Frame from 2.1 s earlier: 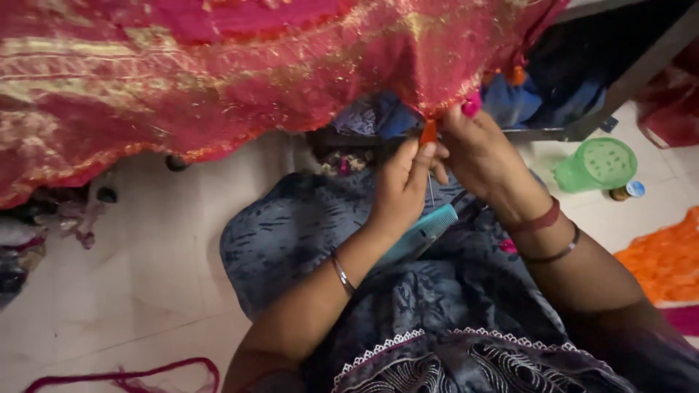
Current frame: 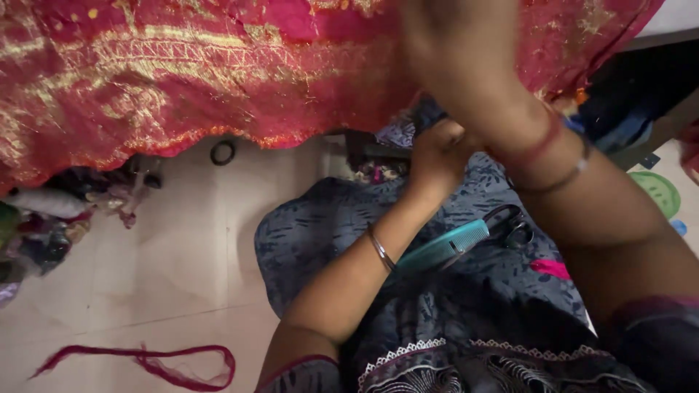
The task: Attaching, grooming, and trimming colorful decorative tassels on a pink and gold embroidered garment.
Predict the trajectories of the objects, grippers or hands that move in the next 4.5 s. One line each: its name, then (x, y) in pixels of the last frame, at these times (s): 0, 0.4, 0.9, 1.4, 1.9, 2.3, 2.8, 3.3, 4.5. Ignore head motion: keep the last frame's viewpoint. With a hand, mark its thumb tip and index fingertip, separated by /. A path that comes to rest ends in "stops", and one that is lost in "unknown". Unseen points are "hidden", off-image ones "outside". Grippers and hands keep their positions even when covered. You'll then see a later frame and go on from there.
orange tassel: hidden hidden (457, 137) (457, 138) (457, 140) hidden hidden hidden (439, 135)
left hand: (486, 133)/(487, 132) (482, 129)/(488, 135) (443, 121)/(454, 120) (462, 136)/(469, 129) (448, 120)/(462, 125) (461, 133)/(467, 140) (452, 136)/(457, 128) (458, 132)/(459, 122) (456, 138)/(455, 129)

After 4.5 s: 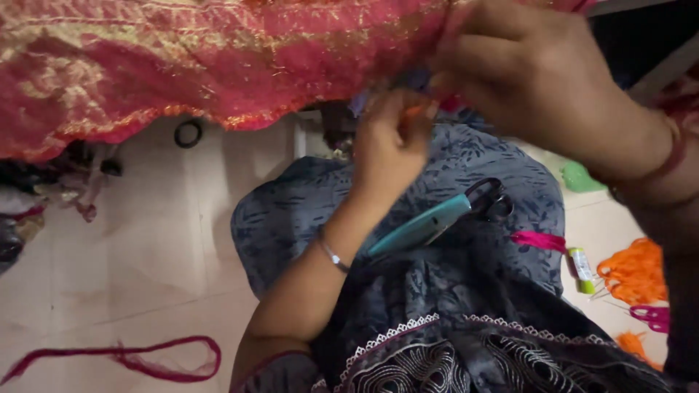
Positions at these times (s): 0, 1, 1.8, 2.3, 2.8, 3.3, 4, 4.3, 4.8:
orange tassel: (413, 111) (412, 114) (446, 104) (449, 103) (430, 106) (431, 113) (440, 101) (436, 110) (436, 100)
left hand: (431, 114)/(429, 103) (430, 115)/(432, 102) (420, 93)/(420, 99) (433, 103)/(421, 101) (407, 92)/(406, 99) (417, 78)/(428, 101) (408, 87)/(405, 94) (427, 99)/(424, 90) (432, 111)/(426, 107)
right hand: (441, 100)/(432, 78) (450, 94)/(433, 75) (455, 97)/(453, 99) (457, 97)/(460, 97) (453, 100)/(457, 99) (451, 101)/(453, 98) (447, 103)/(456, 97) stops

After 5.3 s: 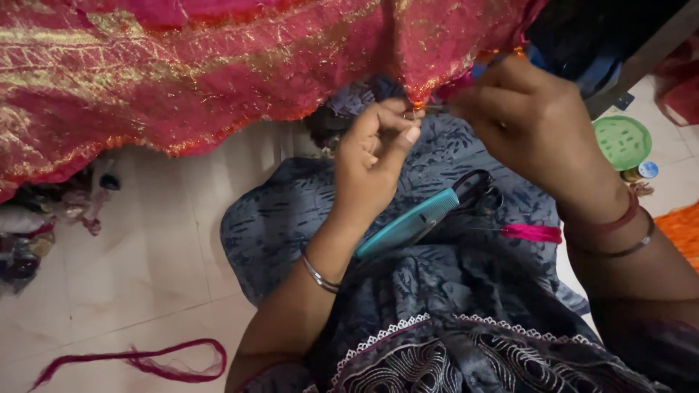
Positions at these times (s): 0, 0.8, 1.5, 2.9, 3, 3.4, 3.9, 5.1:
orange tassel: (418, 107) (421, 107) (423, 107) (426, 124) (420, 119) (419, 121) (421, 122) (419, 127)
left hand: (415, 130)/(410, 127) (426, 129)/(421, 119) (423, 122)/(422, 119) (414, 105)/(404, 109) (403, 99)/(395, 105) (400, 104)/(393, 105) (405, 108)/(396, 112) (419, 114)/(415, 111)
right hand: (458, 114)/(462, 107) (450, 118)/(437, 112) (444, 116)/(442, 105) (470, 115)/(442, 109) (474, 120)/(440, 115) (481, 97)/(473, 78) (442, 116)/(444, 102) (445, 109)/(469, 48)

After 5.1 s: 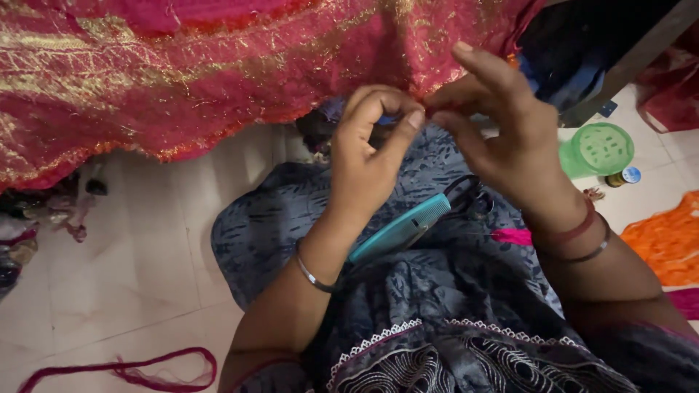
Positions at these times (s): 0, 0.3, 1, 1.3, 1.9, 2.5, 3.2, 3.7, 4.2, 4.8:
orange tassel: (418, 128) (418, 129) (429, 117) (434, 111) (430, 122) (426, 131) (429, 129) (429, 136) (415, 127) (420, 104)
left hand: (418, 115)/(414, 112) (414, 112)/(414, 112) (418, 120)/(411, 113) (423, 121)/(419, 117) (425, 123)/(423, 120) (414, 118)/(406, 116) (415, 135)/(411, 130) (414, 128)/(410, 129) (402, 126)/(398, 127) (414, 117)/(406, 123)
right hand: (444, 110)/(469, 51) (428, 108)/(448, 68) (442, 104)/(450, 98) (441, 118)/(443, 108) (445, 128)/(453, 111) (454, 111)/(471, 114) (464, 119)/(479, 87) (445, 124)/(453, 117) (452, 135)/(458, 126) unknown

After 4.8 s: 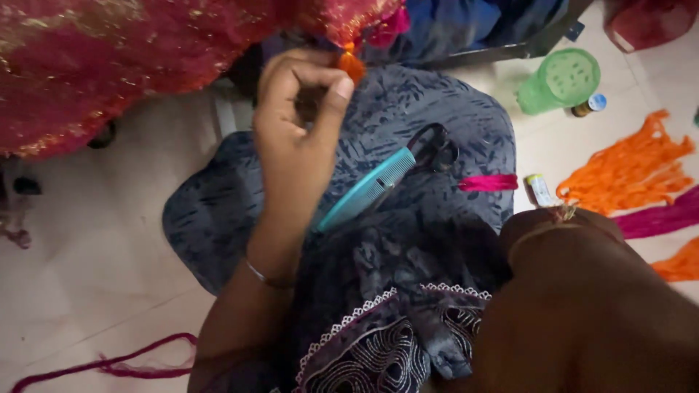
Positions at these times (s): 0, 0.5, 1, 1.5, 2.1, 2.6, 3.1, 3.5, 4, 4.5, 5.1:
black-handled scissors: (417, 159) (410, 157) (498, 127) (490, 134) (468, 107) (472, 158) (456, 144) (533, 83) (444, 61) (401, 62) (414, 86)
orange tassel: (351, 66) (330, 56) (334, 76) (349, 74) (312, 84) (311, 79) (316, 76) (340, 60) (341, 51) (336, 55) (354, 18)
left hand: (346, 83)/(340, 91) (344, 75)/(332, 85) (346, 92)/(339, 88) (351, 104)/(344, 102) (332, 105)/(324, 106) (317, 95)/(313, 96) (316, 70)/(310, 69) (350, 36)/(358, 43) (346, 71)/(356, 64) (343, 77)/(360, 76) (327, 91)/(335, 92)

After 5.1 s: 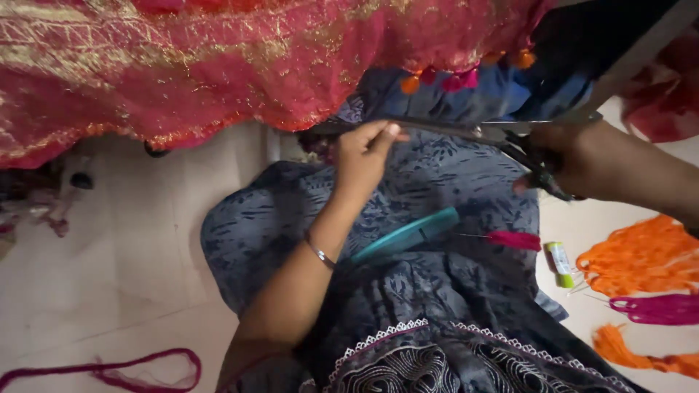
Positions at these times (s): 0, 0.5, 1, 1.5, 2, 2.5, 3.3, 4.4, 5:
black-handled scissors: (486, 134) (444, 219) (496, 204) (496, 204) (496, 204) (496, 204) (496, 204) (467, 217) (484, 195)
orange tassel: (411, 84) (411, 84) (411, 84) (411, 84) (411, 84) (438, 83) (437, 55) hidden hidden
orange thread scrap: hidden (339, 146) (356, 136) (330, 142) (325, 146) (319, 150) stops
left hand: (395, 127)/(400, 129) (338, 152)/(346, 147) (352, 138)/(358, 132) (330, 150)/(305, 134) (388, 133)/(379, 105) (413, 65)/(420, 64) (403, 60)/(406, 72) outside (427, 277)/(436, 258)
right hand: (522, 184)/(535, 160) (483, 230)/(473, 223) (374, 162)/(369, 149) (437, 141)/(442, 140) (584, 178)/(610, 159) (573, 177)/(588, 182) (584, 163)/(581, 163) (486, 227)/(471, 209) (497, 243)/(487, 232)

